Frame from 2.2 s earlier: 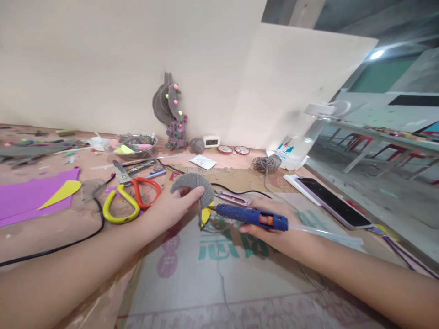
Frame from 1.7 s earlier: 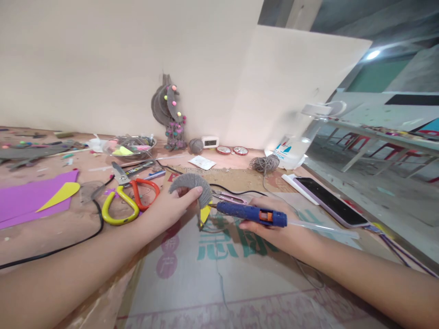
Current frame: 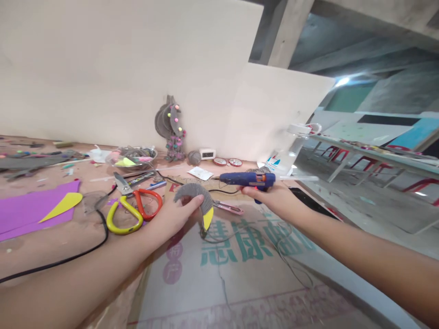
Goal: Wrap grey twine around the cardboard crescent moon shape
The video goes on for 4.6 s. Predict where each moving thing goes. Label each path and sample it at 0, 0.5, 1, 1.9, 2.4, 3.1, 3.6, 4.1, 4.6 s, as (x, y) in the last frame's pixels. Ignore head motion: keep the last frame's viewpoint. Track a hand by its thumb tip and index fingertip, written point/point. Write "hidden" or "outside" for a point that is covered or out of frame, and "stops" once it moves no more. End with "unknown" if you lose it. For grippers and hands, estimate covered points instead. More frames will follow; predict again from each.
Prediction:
twine-wrapped yellow crescent moon: (199, 193) (200, 192) (199, 192) (200, 195) (199, 193) (200, 193) (204, 196) (205, 197) (208, 201)
blue hot glue gun: (248, 179) (216, 163) stops
grey twine strand: (230, 238) (230, 238) (230, 238) (221, 207) (225, 207) (218, 210) stops
left hand: (204, 197)/(201, 206) (204, 196)/(201, 207) (202, 195)/(203, 200) (205, 199)/(205, 204) (204, 197)/(204, 200) (205, 198)/(204, 206) (206, 201)/(205, 210) (207, 204)/(207, 209) (211, 207)/(209, 214)
right hand: (243, 188)/(240, 186) (215, 168)/(219, 171) (228, 184)/(225, 175) (225, 207)/(222, 210) (230, 199)/(227, 193) (219, 213)/(219, 214) stops

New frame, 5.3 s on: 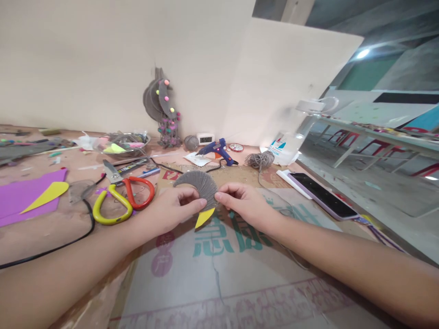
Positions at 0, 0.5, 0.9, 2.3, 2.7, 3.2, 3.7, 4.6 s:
twine-wrapped yellow crescent moon: (202, 183) (199, 178) (199, 179) (209, 180) (206, 189) (200, 201) (202, 210) (214, 190)
grey twine strand: (216, 195) (214, 193) (214, 196) (219, 190) (213, 206) (208, 205) (208, 208) (219, 196)
right hand: (215, 194)/(217, 201) (215, 197)/(214, 192) (215, 198)/(215, 203) (218, 191)/(221, 197) (215, 203)/(212, 204) (217, 205)/(205, 200) (216, 208)/(206, 206) (215, 196)/(218, 203)

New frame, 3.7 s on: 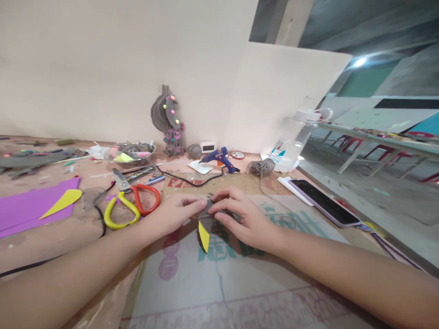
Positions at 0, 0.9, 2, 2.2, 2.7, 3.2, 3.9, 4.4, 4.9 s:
twine-wrapped yellow crescent moon: (206, 217) (217, 197) (201, 188) (201, 186) (199, 185) (194, 182) (192, 182) (186, 180) (190, 181)
blue hot glue gun: (219, 156) (219, 156) (219, 156) (218, 155) (232, 150) (254, 191) (250, 200) (248, 201) (246, 202)
grey twine strand: (211, 214) (221, 203) (208, 211) stops
left hand: (209, 202)/(205, 218) (210, 207)/(208, 213) (201, 189)/(196, 201) (201, 190)/(198, 202) (201, 190)/(197, 199) (199, 189)/(195, 198) (199, 193)/(195, 195) (196, 187)/(194, 194) (196, 184)/(197, 193)
right hand: (219, 214)/(209, 213) (218, 202)/(220, 209) (232, 171)/(232, 157) (222, 167)/(225, 157) (229, 159)/(231, 163) (246, 201)/(246, 202) (242, 209)/(240, 209) (241, 210)/(239, 209) unknown

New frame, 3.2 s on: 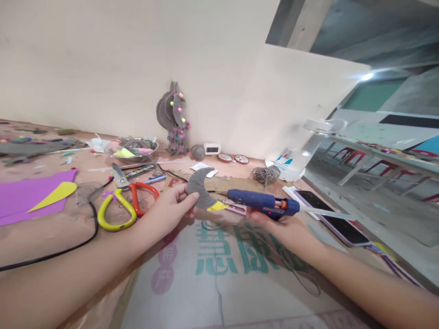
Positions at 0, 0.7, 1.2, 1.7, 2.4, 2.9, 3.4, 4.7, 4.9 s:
twine-wrapped yellow crescent moon: (197, 186) (195, 186) (188, 182) (193, 184) stops
blue hot glue gun: (263, 202) (260, 213) (257, 212) (254, 214) (250, 216) (247, 217) (247, 217) (251, 215) (251, 214)
left hand: (203, 194)/(197, 203) (201, 198)/(197, 200) (199, 192)/(196, 198) stops
right hand: (251, 211)/(251, 212) (247, 220)/(244, 219) (246, 221)/(243, 219) unknown

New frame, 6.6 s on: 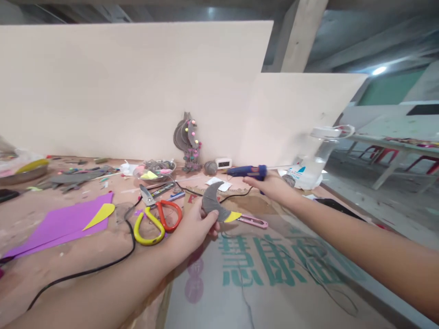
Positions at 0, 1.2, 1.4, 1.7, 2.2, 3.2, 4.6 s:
twine-wrapped yellow crescent moon: (211, 201) (212, 206) (216, 210) (216, 207) (217, 208) (222, 215) (229, 216)
blue hot glue gun: (248, 171) (235, 178) stops
grey twine strand: (231, 236) (235, 240) (235, 242) (240, 243) (241, 235) (244, 230) (252, 227)
left hand: (223, 212)/(219, 211) (222, 212)/(211, 192) (223, 212)/(223, 206) (223, 214)/(225, 213) (230, 232)/(227, 215) (233, 240)/(230, 228) (234, 233)/(233, 230)
right hand: (246, 180)/(248, 182) (238, 249)/(241, 241) (242, 239)/(242, 245) (245, 233)/(240, 230) (250, 236)/(251, 241) (248, 227)/(243, 231) (247, 223)/(248, 230)

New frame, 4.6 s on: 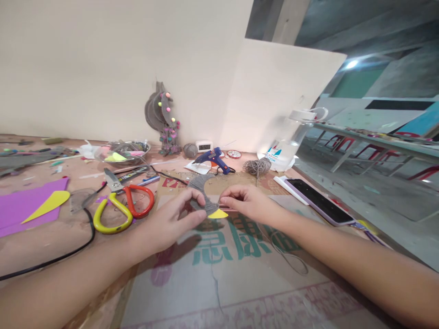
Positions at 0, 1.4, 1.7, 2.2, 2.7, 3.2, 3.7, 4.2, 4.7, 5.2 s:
twine-wrapped yellow crescent moon: (200, 194) (202, 198) (231, 212) (216, 228) (217, 226) (215, 226) (216, 224) (211, 219) (209, 206) (209, 212)
grey twine strand: (220, 203) (224, 206) (246, 203) (230, 219) (229, 220) (229, 220) (230, 219) (228, 217) (226, 212) (224, 212)
left hand: (205, 210)/(203, 208) (196, 190)/(203, 197) (198, 192)/(199, 192) (197, 195)/(199, 208) (210, 217)/(216, 199) (210, 215)/(212, 210) (199, 198)/(196, 203) (198, 197)/(195, 204) (209, 208)/(208, 216) (206, 206)/(212, 209)
right hand: (220, 200)/(220, 207) (228, 208)/(226, 208) (243, 176)/(244, 180) (226, 191)/(229, 195) (228, 190)/(231, 195) (229, 192)/(231, 196) (231, 191)/(232, 195) (231, 188)/(234, 191) (239, 177)/(235, 178) (226, 200)/(222, 201)

